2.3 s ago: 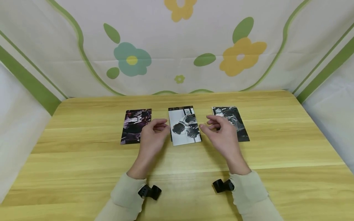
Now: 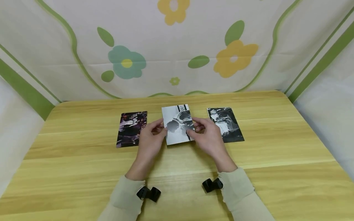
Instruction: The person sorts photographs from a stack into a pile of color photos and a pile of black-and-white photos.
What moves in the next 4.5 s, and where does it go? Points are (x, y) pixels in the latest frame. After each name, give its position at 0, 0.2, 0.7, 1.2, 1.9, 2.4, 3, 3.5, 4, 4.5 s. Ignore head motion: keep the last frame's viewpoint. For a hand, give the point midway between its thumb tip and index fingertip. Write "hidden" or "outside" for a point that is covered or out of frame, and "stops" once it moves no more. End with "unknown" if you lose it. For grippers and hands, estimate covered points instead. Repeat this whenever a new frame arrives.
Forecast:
light black-and-white photo of two people: (179, 124) (177, 121) (177, 118) (201, 116) (229, 117) (226, 124) stops
left hand: (165, 125) (163, 121) (162, 118) (187, 117) (215, 118) (215, 126) (215, 126) (208, 124) (179, 122) (160, 126)
right hand: (190, 125) (189, 121) (190, 119) (214, 117) (244, 115) (239, 123) (237, 125) (235, 121) (213, 117) (195, 121)

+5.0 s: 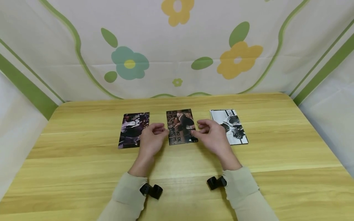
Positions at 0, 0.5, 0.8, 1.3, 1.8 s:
brown-toned color photo: (181, 126) (181, 126) (181, 126) (180, 126) (179, 116)
left hand: (166, 129) (170, 129) (171, 129) (169, 127) (164, 116)
right hand: (195, 127) (194, 129) (192, 130) (191, 129) (191, 120)

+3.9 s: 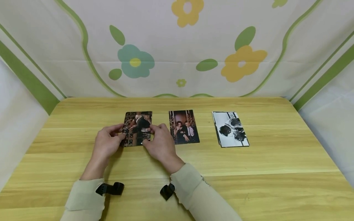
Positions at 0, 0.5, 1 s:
left hand: (123, 130) (123, 128) (155, 122)
right hand: (147, 134) (146, 134) (171, 124)

